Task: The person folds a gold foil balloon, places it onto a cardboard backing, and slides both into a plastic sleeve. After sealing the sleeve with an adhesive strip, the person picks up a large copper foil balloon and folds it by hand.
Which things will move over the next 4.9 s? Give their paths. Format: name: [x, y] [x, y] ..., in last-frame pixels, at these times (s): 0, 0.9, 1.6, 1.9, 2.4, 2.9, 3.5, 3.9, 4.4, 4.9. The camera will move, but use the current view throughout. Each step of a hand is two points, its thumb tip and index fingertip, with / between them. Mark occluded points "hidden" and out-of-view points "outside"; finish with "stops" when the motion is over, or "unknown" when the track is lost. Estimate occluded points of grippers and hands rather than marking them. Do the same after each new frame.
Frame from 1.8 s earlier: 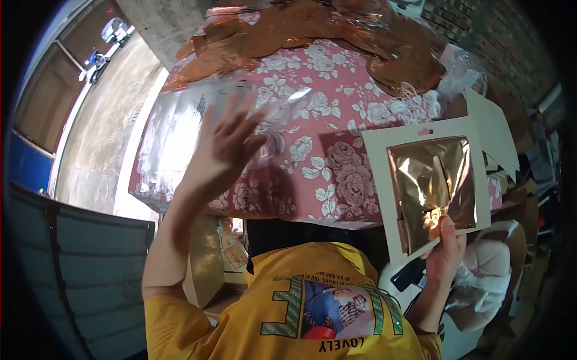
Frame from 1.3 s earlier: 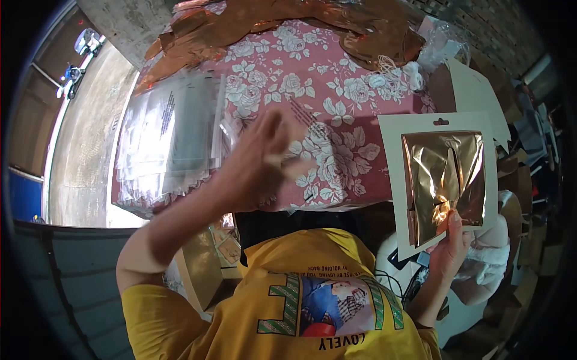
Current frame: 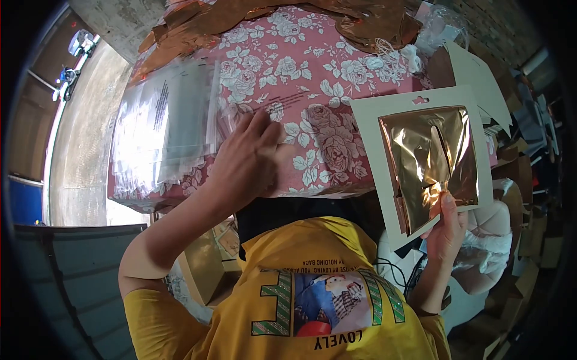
folded gold foil balloon: [429, 165] [340, 208] [339, 211] [349, 197] [346, 228] [343, 205] [352, 198] [351, 183] [352, 182] [356, 183]
cardboard backing card: [426, 162] [333, 208] [333, 210] [344, 197] [338, 227] [338, 205] [345, 199] [347, 184] [349, 182] [355, 183]
clear plastic sleeve: [287, 130] [287, 135] [292, 134] [295, 131] [291, 136] [291, 137] [290, 138] [290, 128] [292, 121] [298, 122]
left hand: [274, 159]/[278, 140] [284, 151]/[282, 145] [284, 147]/[285, 139] [282, 155]/[279, 144] [277, 162]/[276, 154] [283, 152]/[279, 146] [275, 161]/[276, 146] [257, 164]/[255, 158] [278, 158]/[272, 140] [290, 162]/[291, 143]
right hand: [449, 195]/[436, 193] [378, 219]/[368, 221] [374, 221]/[365, 223] [385, 212]/[377, 218] [383, 235]/[369, 231] [381, 219]/[370, 217] [384, 208]/[377, 213] [379, 199]/[373, 212] [382, 198]/[374, 212] [385, 199]/[376, 219]

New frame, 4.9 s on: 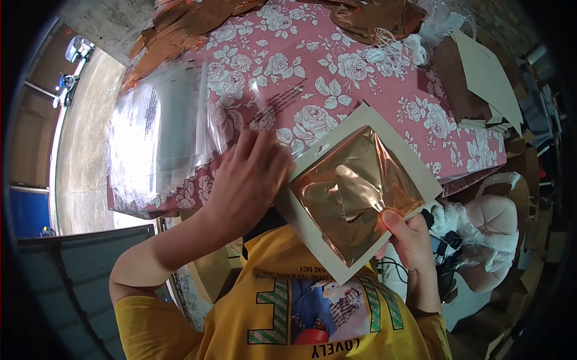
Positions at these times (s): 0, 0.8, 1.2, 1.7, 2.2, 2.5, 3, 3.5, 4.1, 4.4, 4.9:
folded gold foil balloon: [355, 192] [351, 197] [345, 200] [343, 197] [341, 196] [348, 202] [347, 190] [338, 180] [332, 171] [325, 171] [324, 167]
cardboard backing card: [354, 192] [351, 197] [346, 198] [343, 195] [340, 193] [348, 199] [345, 188] [338, 177] [337, 170] [332, 168] [328, 160]
clear plastic sleeve: [290, 128] [291, 140] [300, 147] [309, 154] [312, 158] [319, 164] [335, 175] [330, 168] [336, 165] [331, 166] [328, 161]
left hand: [283, 172]/[283, 152] [268, 204]/[275, 183] [282, 172]/[283, 138] [310, 175]/[318, 144] [308, 173]/[315, 124] [307, 178]/[307, 163] [244, 144]/[248, 116] [310, 264]/[295, 204] [315, 228]/[323, 216] [317, 224]/[328, 217] [310, 212]/[321, 213]
right hand: [386, 210]/[377, 229] [378, 215]/[367, 231] [373, 221]/[362, 234] [368, 215]/[358, 227] [364, 215]/[354, 228] [372, 222]/[360, 235] [374, 211]/[362, 228] [368, 204]/[354, 218] [354, 201]/[337, 205] [350, 199]/[332, 214] [351, 208]/[342, 208]

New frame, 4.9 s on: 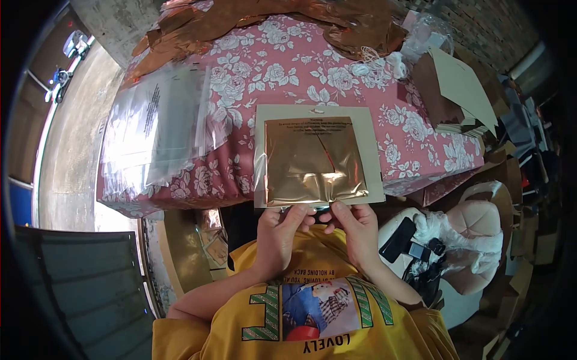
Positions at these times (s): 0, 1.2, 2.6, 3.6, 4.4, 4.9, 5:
folded gold foil balloon: [314, 162] [311, 163] [299, 142] [300, 126] [300, 125] [304, 123] [305, 123]
cardboard backing card: [317, 156] [312, 149] [300, 134] [302, 122] stops
clear plastic sleeve: [317, 157] [312, 154] [300, 139] [302, 127] stops
left hand: [301, 203]/[310, 206] [308, 205]/[317, 209] [268, 199]/[246, 140] [264, 172]/[260, 130] [275, 175]/[276, 139] [294, 164]/[296, 126] [298, 163]/[301, 125]
right hand: [339, 200]/[330, 202] [335, 199]/[332, 198] [354, 178]/[370, 148] [355, 170]/[363, 137] [354, 166]/[360, 138] [353, 166]/[364, 138] [353, 166]/[365, 138]

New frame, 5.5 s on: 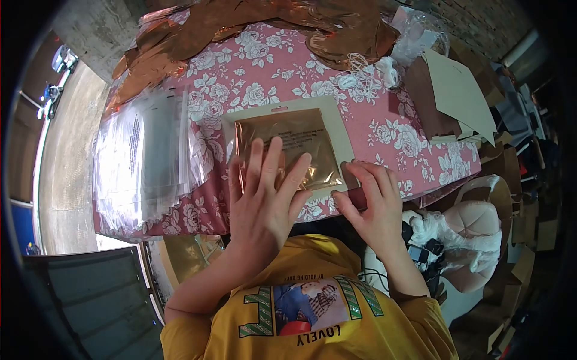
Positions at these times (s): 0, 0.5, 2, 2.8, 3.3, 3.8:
folded gold foil balloon: [287, 151] [287, 147] [288, 147] [274, 152] [275, 154] [308, 164]
cardboard backing card: [288, 149] [290, 145] [291, 146] [273, 149] [276, 153] [304, 164]
clear plastic sleeve: [288, 154] [291, 149] [292, 151] [275, 153] [277, 157] [308, 166]
left hand: [300, 194]/[304, 159] [304, 198]/[317, 168] [304, 198]/[311, 172] [295, 202]/[298, 178] [298, 205]/[298, 172] [302, 166]/[307, 142]
right hand: [339, 196]/[352, 166] [340, 198]/[339, 167] [440, 34]/[442, 34] [418, 42]/[419, 44] [460, 39]/[455, 36] [383, 178]/[376, 167]

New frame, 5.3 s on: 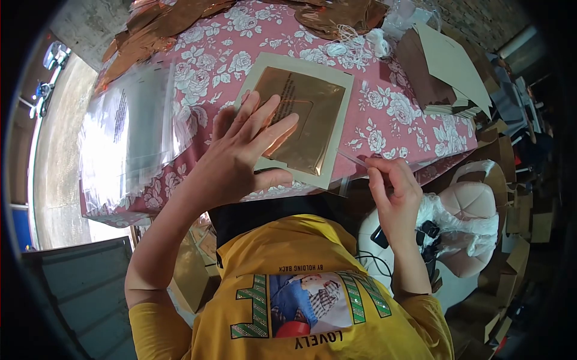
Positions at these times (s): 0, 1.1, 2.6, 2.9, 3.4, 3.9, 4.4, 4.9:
thin clear plastic straw: [353, 159] [348, 155] [361, 104] [350, 120] [348, 129] [332, 175] [320, 176] [312, 177]
left hand: [279, 177]/[292, 121] [276, 160]/[285, 116] [281, 159]/[288, 114] [282, 160]/[289, 113] [275, 157]/[286, 112] [281, 155]/[287, 112] [271, 149]/[283, 115] [275, 160]/[293, 124]
right hand: [371, 173]/[372, 163] [371, 166]/[369, 159] [380, 111]/[380, 107] [377, 125]/[375, 121] [376, 131]/[372, 129] [353, 179]/[349, 170] [343, 186]/[345, 179] [335, 191]/[340, 186]

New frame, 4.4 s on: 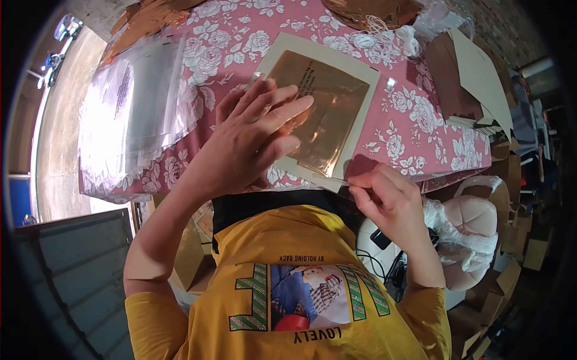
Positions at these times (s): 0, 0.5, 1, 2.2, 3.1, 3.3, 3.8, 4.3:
cardboard backing card: [314, 111] [313, 108] [309, 109] [308, 106] [309, 111] [308, 110] [310, 113] [302, 118]
clear plastic sleeve: [317, 112] [317, 110] [312, 110] [312, 107] [313, 112] [312, 111] [315, 114] [307, 122]
thin clear plastic straw: [332, 177] [323, 178] [322, 173] [327, 173] [321, 174] [320, 175] [337, 183] [375, 179]
left hand: [282, 142]/[299, 106] [286, 154]/[309, 118] [276, 133]/[305, 118] [273, 136]/[305, 118] [273, 135]/[303, 115] [270, 135]/[304, 117] [262, 143]/[303, 118] [280, 182]/[315, 136]
right hand: [354, 192]/[358, 185] [345, 196]/[352, 192] [342, 193]/[356, 195] [340, 192]/[352, 198] [344, 191]/[353, 186] [340, 190]/[355, 190] [355, 197]/[371, 200] [393, 200]/[396, 204]

